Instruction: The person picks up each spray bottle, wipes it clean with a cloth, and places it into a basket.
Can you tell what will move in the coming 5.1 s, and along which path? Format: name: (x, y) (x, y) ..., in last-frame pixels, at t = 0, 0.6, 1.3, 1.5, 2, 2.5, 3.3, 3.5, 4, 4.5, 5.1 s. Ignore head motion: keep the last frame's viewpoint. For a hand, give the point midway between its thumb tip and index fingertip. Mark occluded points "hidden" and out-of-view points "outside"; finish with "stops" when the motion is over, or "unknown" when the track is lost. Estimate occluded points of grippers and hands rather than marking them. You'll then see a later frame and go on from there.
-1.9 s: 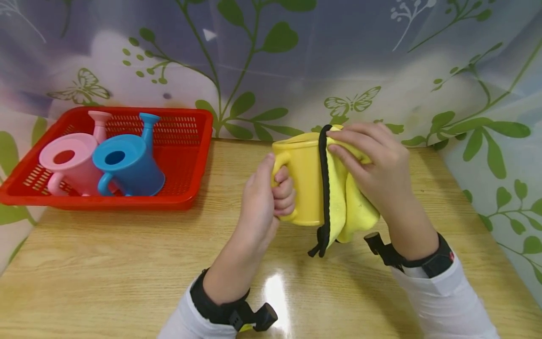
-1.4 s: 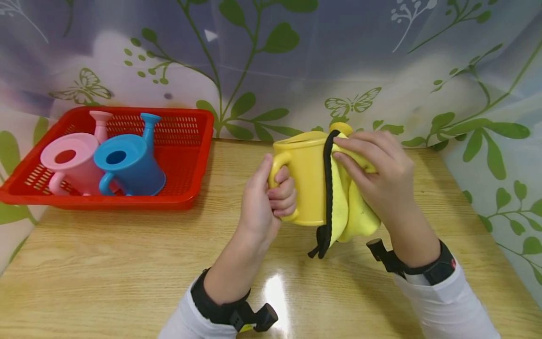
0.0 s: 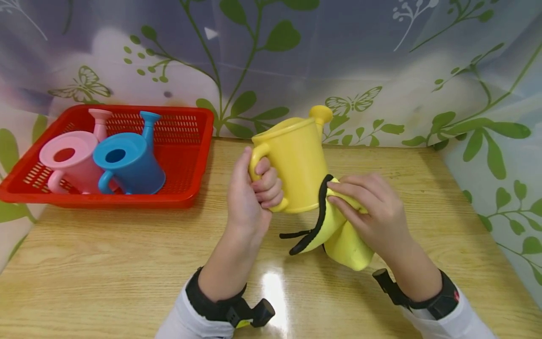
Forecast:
yellow watering can: (294, 167) (295, 166) (305, 174) (308, 175) (308, 176) (302, 171) (292, 163) (294, 163) (296, 163) (300, 166) (307, 171)
yellow cloth with black trim: (339, 226) (342, 227) (348, 202) (352, 193) (353, 191) (347, 201) (337, 224) (339, 228) (344, 230) (346, 224) (356, 207)
left hand: (254, 162) (256, 163) (266, 168) (270, 168) (270, 168) (261, 165) (247, 161) (248, 161) (248, 162) (252, 163) (261, 166)
right hand: (327, 192) (329, 193) (335, 156) (338, 144) (340, 137) (334, 153) (331, 181) (333, 186) (337, 188) (338, 175) (344, 157)

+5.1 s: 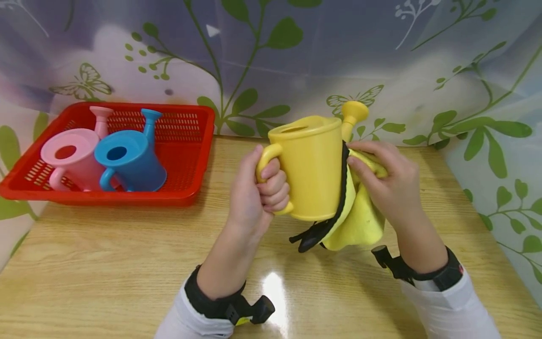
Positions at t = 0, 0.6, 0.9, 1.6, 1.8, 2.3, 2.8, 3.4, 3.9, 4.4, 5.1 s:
yellow watering can: (309, 169) (317, 175) (318, 175) (312, 171) (311, 171) (304, 165) (298, 160) (306, 165) (314, 170) (320, 174) (320, 174)
yellow cloth with black trim: (357, 205) (364, 189) (366, 188) (360, 196) (359, 198) (348, 211) (340, 224) (346, 227) (355, 203) (366, 182) (384, 183)
left hand: (263, 164) (269, 166) (270, 166) (265, 165) (264, 164) (256, 161) (248, 159) (257, 162) (265, 165) (269, 169) (280, 175)
right hand: (346, 155) (352, 133) (352, 130) (349, 140) (347, 144) (339, 158) (338, 177) (342, 175) (346, 151) (360, 132) (397, 135)

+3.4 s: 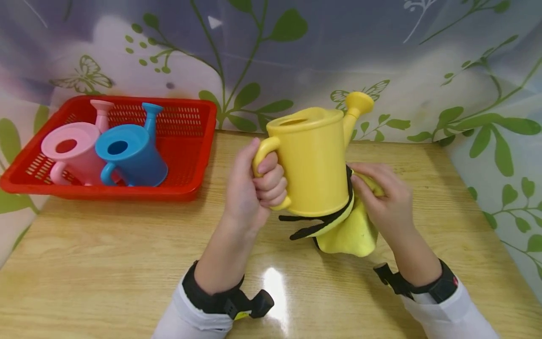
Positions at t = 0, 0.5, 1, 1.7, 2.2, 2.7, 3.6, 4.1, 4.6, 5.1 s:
yellow watering can: (310, 162) (318, 167) (324, 172) (324, 172) (308, 163) (288, 168) (292, 192) (287, 191) (283, 190) (263, 198)
yellow cloth with black trim: (350, 225) (359, 201) (370, 179) (388, 181) (394, 185) (402, 188) (355, 237) (351, 236) (341, 227) (332, 223)
left hand: (260, 158) (267, 162) (272, 166) (284, 172) (298, 191) (286, 207) (292, 228) (296, 227) (302, 230) (307, 238)
right hand: (346, 173) (350, 148) (365, 129) (404, 132) (413, 134) (416, 139) (338, 203) (312, 200) (297, 188) (278, 184)

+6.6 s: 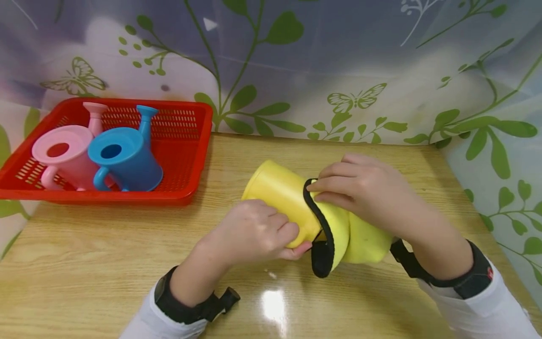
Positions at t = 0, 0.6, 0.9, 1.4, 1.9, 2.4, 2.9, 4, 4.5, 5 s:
yellow watering can: (285, 198) (286, 198) (287, 200) (289, 207) (295, 215) (296, 215) (294, 209) (292, 202) (294, 203) (295, 205)
yellow cloth with black trim: (348, 229) (364, 229) (357, 223) (346, 217) (340, 214) (341, 214) (349, 213) (372, 227) (365, 222) (357, 214)
left hand: (294, 234) (293, 235) (295, 236) (299, 242) (304, 250) (303, 252) (301, 244) (293, 240) (295, 245) (295, 246)
right hand: (311, 194) (329, 197) (319, 194) (303, 185) (287, 179) (286, 174) (298, 178) (339, 192) (328, 188) (317, 182)

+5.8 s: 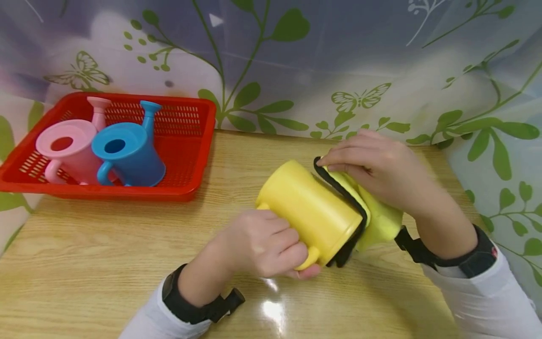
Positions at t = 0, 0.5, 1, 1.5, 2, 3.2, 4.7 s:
yellow watering can: (308, 209) (310, 212) (314, 219) (306, 207) (304, 204) hidden (312, 216)
yellow cloth with black trim: (366, 207) (365, 210) (361, 206) (368, 210) (373, 220) (374, 230) (372, 215)
left hand: (303, 251) (306, 256) (307, 263) (296, 253) (293, 249) unknown
right hand: (323, 173) (311, 175) (300, 167) (310, 168) (325, 177) (337, 182) (306, 162)

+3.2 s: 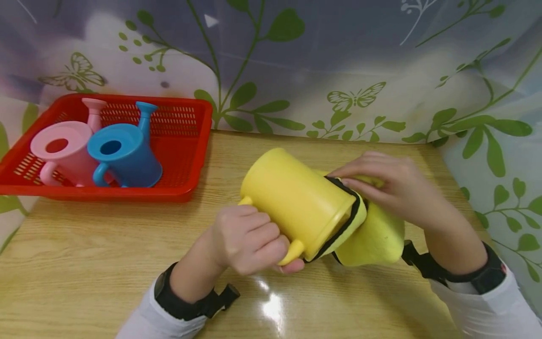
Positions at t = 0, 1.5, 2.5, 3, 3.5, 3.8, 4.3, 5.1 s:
yellow watering can: hidden (309, 214) (292, 199) (292, 198) (300, 204) (301, 206) (306, 214) (297, 203)
yellow cloth with black trim: (370, 227) (368, 212) (370, 226) (380, 235) (375, 228) (372, 226) (373, 220) (366, 222)
right hand: (333, 180) (302, 161) (325, 178) (339, 186) (328, 182) (319, 176) (306, 165) (308, 168)

